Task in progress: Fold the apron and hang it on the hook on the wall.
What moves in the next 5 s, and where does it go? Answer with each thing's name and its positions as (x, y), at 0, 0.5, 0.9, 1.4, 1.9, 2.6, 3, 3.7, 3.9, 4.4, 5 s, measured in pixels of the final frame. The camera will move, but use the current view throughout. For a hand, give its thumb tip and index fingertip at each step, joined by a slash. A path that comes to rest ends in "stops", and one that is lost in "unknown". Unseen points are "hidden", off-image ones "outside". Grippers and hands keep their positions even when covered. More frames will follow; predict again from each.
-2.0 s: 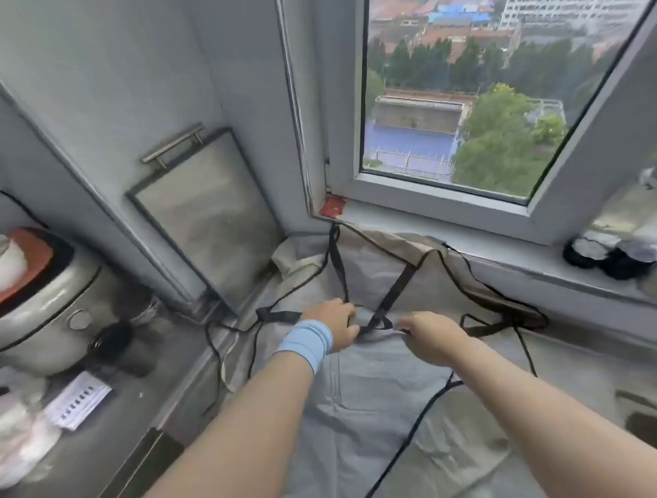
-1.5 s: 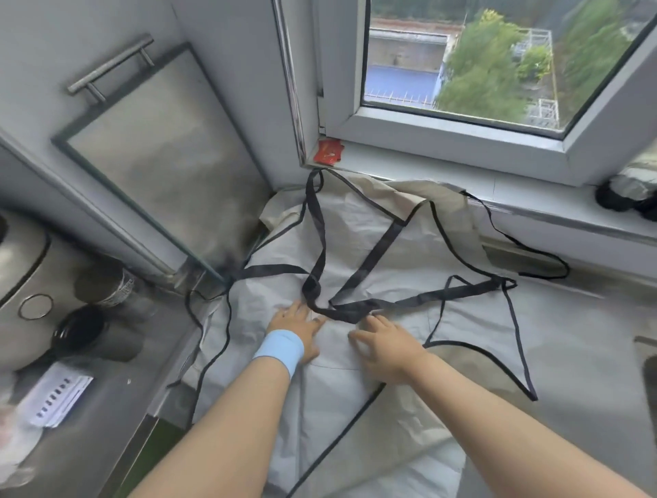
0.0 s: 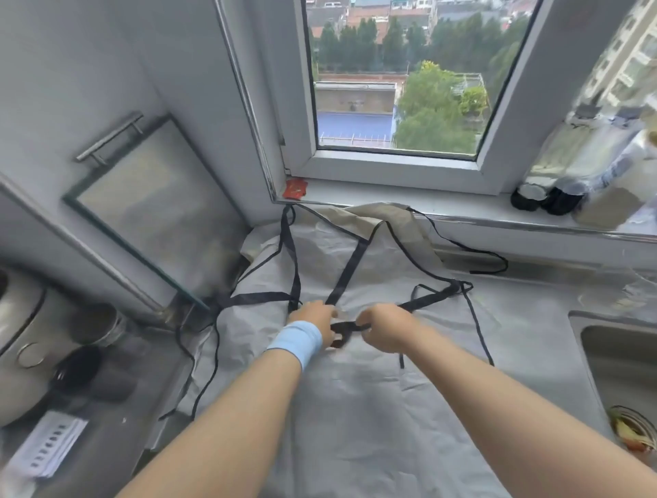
beige apron with black trim and straps: (344, 365) (329, 339) (317, 297) (329, 304) (349, 335) (357, 357) (325, 372) (322, 372) (340, 355) (355, 335) (357, 354)
left hand: (332, 329)/(338, 317) (290, 297)/(296, 301) (270, 165)/(283, 162) (300, 192)/(311, 191) (436, 329)/(446, 327) (466, 339)/(454, 350) (335, 350)/(334, 352) (326, 321)/(325, 313) (365, 279)/(367, 273) (382, 258)/(382, 260) (388, 306)/(388, 292)
right hand: (368, 332)/(356, 327) (338, 292)/(338, 293) (346, 177)/(356, 178) (372, 206)/(365, 191) (481, 359)/(493, 352) (453, 357)/(443, 359) (341, 359)/(335, 357) (387, 355)/(371, 341) (396, 316)/(390, 309) (385, 310)/(388, 308) (414, 303)/(407, 300)

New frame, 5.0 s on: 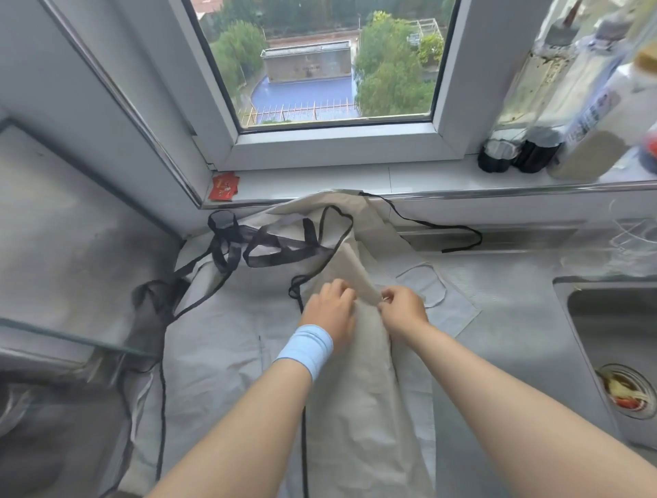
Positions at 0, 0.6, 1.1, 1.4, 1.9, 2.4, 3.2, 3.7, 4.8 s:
beige apron with black trim and straps: (323, 380) (332, 392) (297, 392) (289, 401) (290, 407) (283, 434) outside (365, 471) (345, 412)
left hand: (354, 314)/(352, 297) (356, 358)/(336, 314) (366, 413)/(358, 366) (372, 455)/(360, 388) (200, 491)/(172, 458) outside outside outside/(418, 497) (306, 390)/(316, 374)
right hand: (383, 305)/(376, 302) (379, 340)/(390, 331) (419, 432)/(434, 427) (399, 442)/(383, 400) (296, 489)/(279, 436) outside outside (443, 488)/outside (349, 372)/(331, 360)

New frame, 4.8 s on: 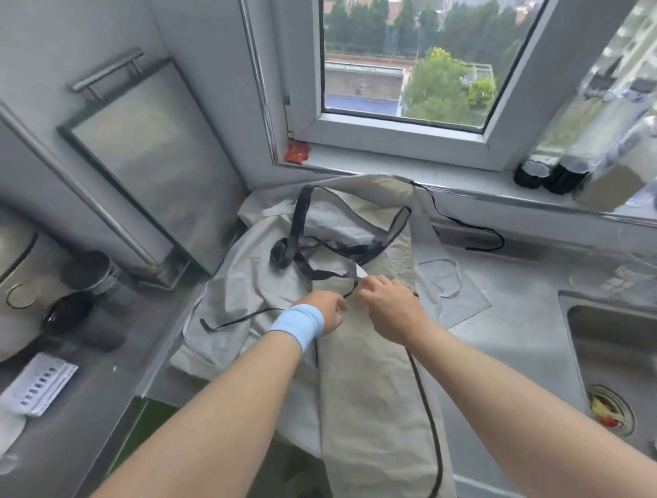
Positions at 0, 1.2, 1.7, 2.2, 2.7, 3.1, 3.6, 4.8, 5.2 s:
beige apron with black trim and straps: (364, 339) (366, 321) (359, 291) (360, 279) (360, 270) (358, 254) (363, 280) (371, 301) (376, 306)
left hand: (338, 314)/(345, 307) (374, 306)/(375, 305) (313, 201)/(332, 183) (312, 200)/(305, 184) (316, 204)/(307, 209) (314, 173)/(301, 143) (347, 255)/(354, 252) (355, 464)/(364, 432) (352, 409)/(361, 405)
right hand: (375, 307)/(361, 297) (405, 281)/(391, 287) (405, 217)/(391, 208) (380, 198)/(387, 206) (401, 172)/(399, 179) (391, 170)/(412, 133) (384, 275)/(374, 271) (414, 453)/(410, 447) (418, 485)/(393, 414)

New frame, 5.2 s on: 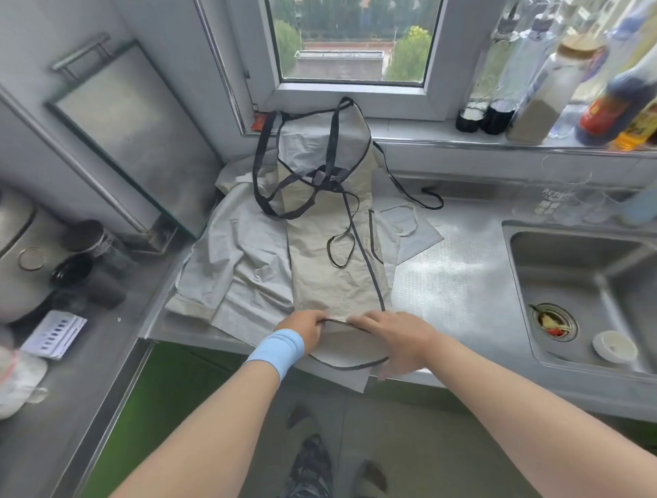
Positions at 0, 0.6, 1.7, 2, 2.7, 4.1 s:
beige apron with black trim and straps: (334, 236) (334, 242) (332, 221) (331, 217) (337, 270) (341, 267)
left hand: (320, 321)/(329, 321) (313, 319)/(303, 308) (335, 274)/(333, 257) (318, 286)/(328, 281) (307, 255)/(316, 246) (325, 237)/(327, 224)
right hand: (375, 369)/(354, 322) (363, 300)/(371, 300) (353, 299)/(352, 278) (354, 282)/(357, 284) (332, 253)/(331, 241) (335, 212)/(351, 214)

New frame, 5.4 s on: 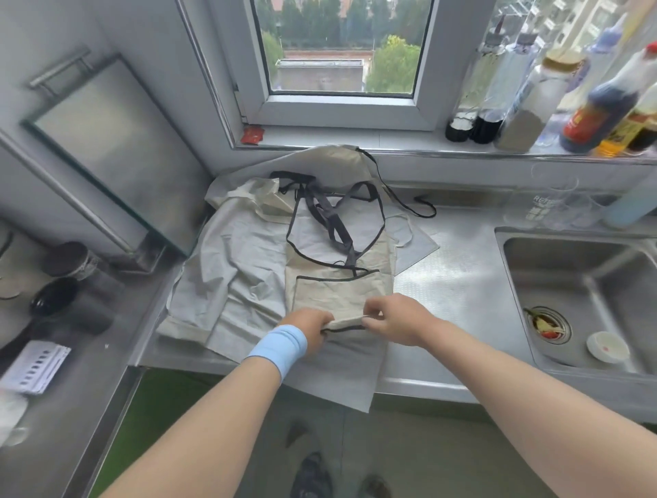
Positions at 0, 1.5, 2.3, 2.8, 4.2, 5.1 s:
beige apron with black trim and straps: (339, 267) (338, 259) (338, 262) (338, 259) (339, 269) (334, 254)
left hand: (324, 331)/(326, 329) (326, 268)/(330, 241) (333, 297)/(329, 276) (312, 269)/(307, 271) (317, 275)/(320, 258) (315, 256)/(309, 260)
right hand: (364, 325)/(370, 321) (344, 260)/(351, 242) (358, 309)/(351, 292) (374, 270)/(367, 269) (354, 268)/(351, 250) (357, 245)/(363, 245)

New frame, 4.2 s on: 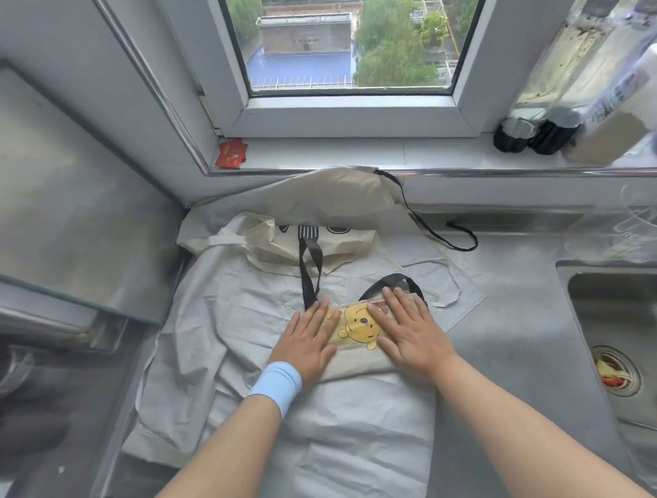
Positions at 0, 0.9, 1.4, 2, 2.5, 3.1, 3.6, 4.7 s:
beige apron with black trim and straps: (359, 337) (352, 321) (360, 315) (357, 319) (357, 311) (359, 306) (360, 303) (312, 246)
left hand: (331, 348)/(332, 318) (328, 328)/(319, 329) (349, 333)/(357, 321) (323, 327)/(328, 326) (342, 326)/(334, 313) (327, 308)/(341, 299) (344, 335)/(344, 313) (302, 293)/(313, 276)
right hand: (379, 338)/(373, 307) (382, 310)/(389, 303) (377, 302)/(378, 304) (400, 314)/(377, 298) (387, 312)/(395, 319) (395, 294)/(386, 291) (389, 318)/(383, 308) (353, 252)/(323, 216)

